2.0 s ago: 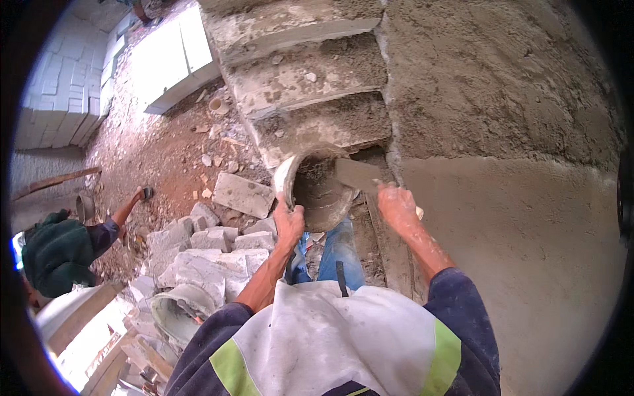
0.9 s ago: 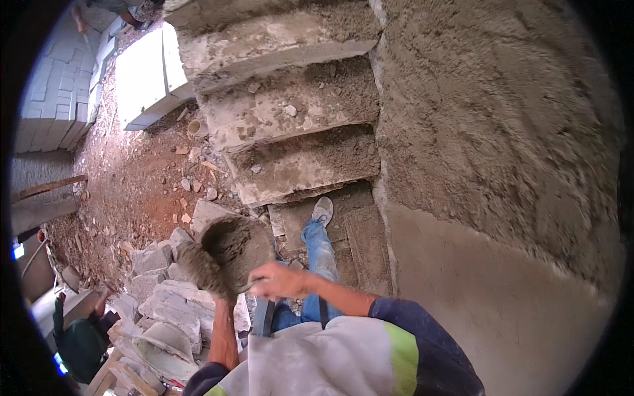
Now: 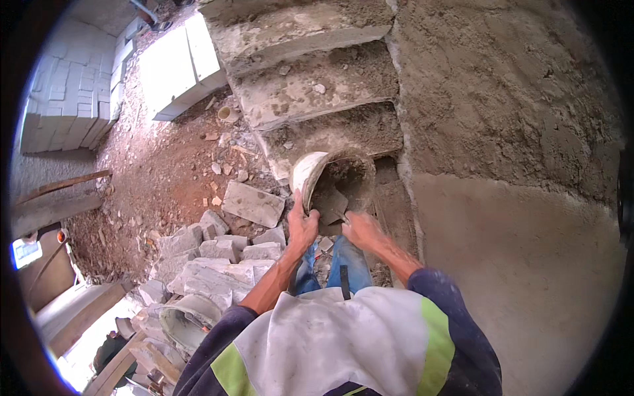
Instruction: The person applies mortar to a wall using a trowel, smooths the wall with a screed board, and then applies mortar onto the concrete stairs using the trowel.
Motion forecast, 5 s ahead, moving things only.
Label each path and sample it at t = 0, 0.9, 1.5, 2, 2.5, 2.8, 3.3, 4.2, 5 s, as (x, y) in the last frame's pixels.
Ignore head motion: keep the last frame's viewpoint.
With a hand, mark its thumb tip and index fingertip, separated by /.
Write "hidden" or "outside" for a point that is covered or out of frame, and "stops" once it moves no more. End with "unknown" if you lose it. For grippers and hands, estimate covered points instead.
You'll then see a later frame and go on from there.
white mortar bucket: (334, 187) (269, 229) (335, 197) (301, 209) (263, 228) (288, 217) (341, 213) (256, 228) (310, 196)
trowel with wooden handle: (337, 210) (448, 149) (356, 203) (318, 214) (446, 230) (531, 226) (340, 226) (475, 191) (474, 208)
left hand: (313, 212)/(300, 190) (255, 251)/(245, 241) (312, 222)/(303, 204) (277, 233)/(272, 219) (246, 253)/(237, 237) (265, 238)/(257, 220) (313, 236)/(308, 212) (242, 256)/(232, 241) (287, 219)/(283, 204)
right hand: (347, 224)/(352, 221) (442, 157)/(438, 162) (363, 223)/(366, 222) (336, 234)/(342, 229) (435, 246)/(434, 240) (514, 261)/(513, 256) (351, 244)/(355, 239) (465, 205)/(461, 210) (478, 227)/(480, 230)

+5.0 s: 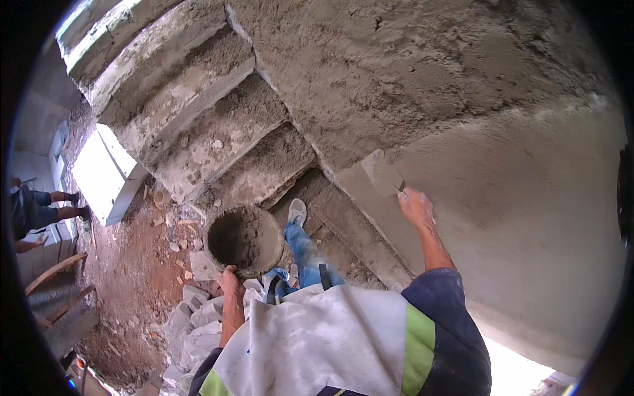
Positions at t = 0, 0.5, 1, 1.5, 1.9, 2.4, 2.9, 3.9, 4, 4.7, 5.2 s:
white mortar bucket: (244, 242) (224, 274) (217, 291) (239, 262) (235, 262) (220, 259) (213, 275) (223, 244) (215, 256) (225, 250) (246, 244)
trowel with wooden handle: (389, 181) (335, 217) (292, 182) (241, 261) (249, 280) (232, 260) (292, 132) (238, 247) (215, 267) (307, 179) (254, 256)
left hand: (234, 268)/(226, 258) (220, 294)/(210, 287) (214, 313)/(209, 307) (229, 283)/(220, 271) (231, 289)/(214, 274) (215, 290)/(205, 279) (215, 304)/(203, 298) (218, 279)/(210, 268) (212, 291)/(202, 281) (219, 277)/(212, 270) (233, 273)/(219, 253)
right hand: (402, 196)/(407, 197) (363, 248)/(368, 245) (320, 207)/(322, 203) (262, 265)/(262, 262) (264, 293)/(267, 284) (256, 275)/(259, 264) (296, 141)/(299, 148) (260, 258)/(263, 248) (243, 274)/(247, 264) (340, 210)/(339, 200) (275, 269)/(278, 259)

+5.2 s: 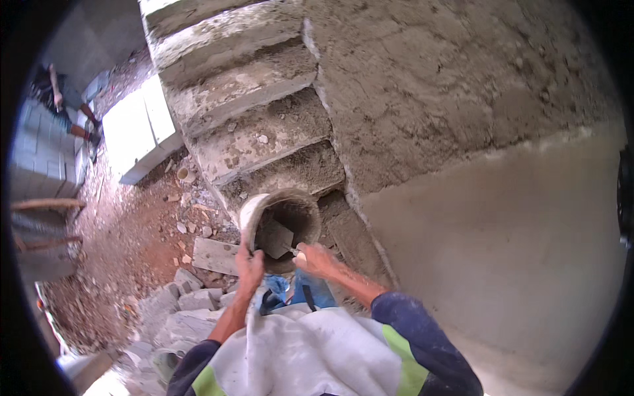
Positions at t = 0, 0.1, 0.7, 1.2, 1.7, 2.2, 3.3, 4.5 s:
white mortar bucket: (281, 228) (270, 231) (214, 264) (288, 220) (270, 226) (266, 217) (257, 217) (280, 194)
trowel with wooden handle: (281, 244) (278, 243) (366, 170) (311, 206) (281, 224) (279, 231) (269, 223) (286, 202)
left hand: (259, 253)/(251, 230) (245, 257)/(238, 240) (206, 292)/(194, 284) (267, 243)/(259, 228) (253, 247)/(246, 226) (247, 251)/(229, 222) (238, 246)/(230, 234) (266, 223)/(251, 210)
right hand: (300, 261)/(304, 253) (297, 259)/(302, 247) (363, 179)/(367, 186) (318, 232)/(321, 224) (300, 240)/(302, 236) (281, 249)/(290, 245) (279, 251)/(290, 245) (291, 222)/(294, 218)

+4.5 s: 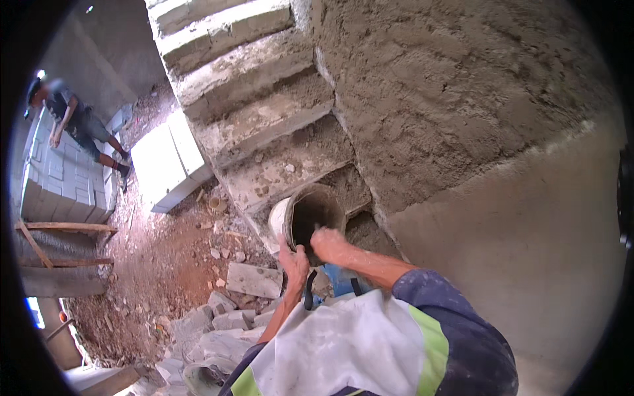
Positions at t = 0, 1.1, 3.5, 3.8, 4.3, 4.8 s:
white mortar bucket: (309, 221) (264, 245) (237, 286) (253, 298) (304, 238) (312, 212)
trowel with wooden handle: (315, 228) (271, 244) (273, 292) (466, 213) (368, 231) (360, 203)
left hand: (297, 248)/(283, 236) (257, 274)/(243, 265) (229, 317)/(219, 305) (244, 320)/(242, 316) (295, 255)/(286, 249) (308, 223)/(295, 223)
right hand: (321, 246)/(323, 242) (296, 266)/(297, 254) (327, 292)/(317, 282) (457, 238)/(458, 233) (371, 242)/(374, 241) (358, 204)/(363, 204)

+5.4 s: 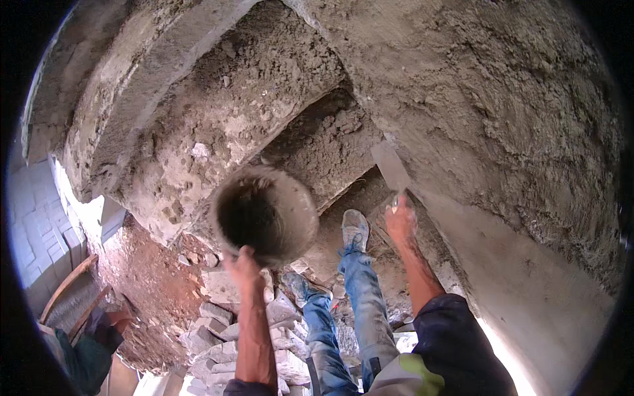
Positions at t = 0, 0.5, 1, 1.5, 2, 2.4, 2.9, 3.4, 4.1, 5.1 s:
white mortar bucket: (265, 216) (240, 246) (240, 245) (254, 217) (255, 222) (253, 224) (242, 245) (243, 239) (247, 236) (241, 269)
trowel with wooden handle: (395, 176) (353, 159) (289, 169) (296, 185) (371, 142) (344, 142) (365, 174) (338, 165) (281, 209) (288, 204)
left hand: (248, 249)/(234, 236) (229, 276)/(218, 262) (226, 274)/(216, 262) (240, 253)/(227, 240) (238, 258)/(229, 248) (239, 258)/(225, 246) (231, 280)/(215, 265) (229, 269)/(218, 258) (234, 267)/(222, 253) (233, 300)/(221, 285)
right hand: (381, 206)/(391, 199) (337, 179)/(348, 174) (290, 156)/(294, 159) (305, 214)/(315, 208) (361, 157)/(368, 151) (344, 162)/(352, 152) (346, 186)/(348, 189) (318, 175)/(321, 180) (302, 223)/(308, 221) (286, 227)/(290, 225)

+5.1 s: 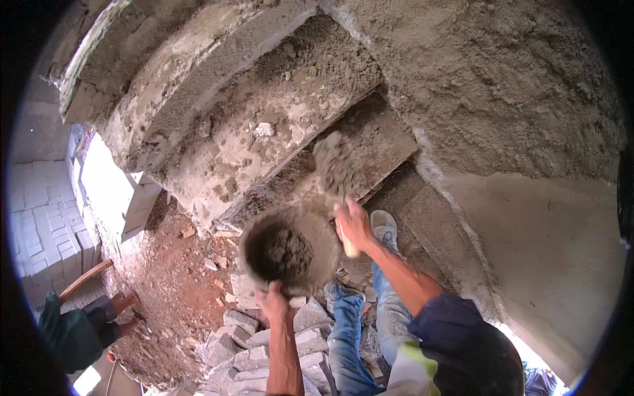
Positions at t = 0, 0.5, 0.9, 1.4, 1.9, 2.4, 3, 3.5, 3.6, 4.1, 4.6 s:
white mortar bucket: (289, 251) (290, 242) (295, 238) (311, 219) (340, 200) (336, 167) (328, 147) (329, 151) (327, 157) (332, 210) (328, 153)
trowel with wooden handle: (339, 186) (355, 142) (338, 191) (365, 124) (367, 121) (367, 108) (371, 103) (375, 91) (354, 96) (358, 81) (344, 58)
left hand: (280, 284)/(266, 270) (282, 279)/(269, 268) (286, 278)/(270, 263) (300, 264)/(285, 250) (335, 246)/(315, 236) (333, 206)/(313, 201) (323, 180)/(304, 177) (324, 186)/(308, 184) (324, 197)/(308, 193) (327, 250)/(306, 242) (322, 189)/(305, 186)
right hand: (337, 206)/(339, 207) (341, 141)/(338, 145) (356, 204)/(361, 207) (368, 132)/(372, 143) (373, 131)/(376, 141) (371, 116)/(378, 126) (377, 110)/(384, 120) (388, 108)/(393, 118) (374, 108)/(378, 118) (355, 75)/(357, 86) (361, 76)/(372, 81)

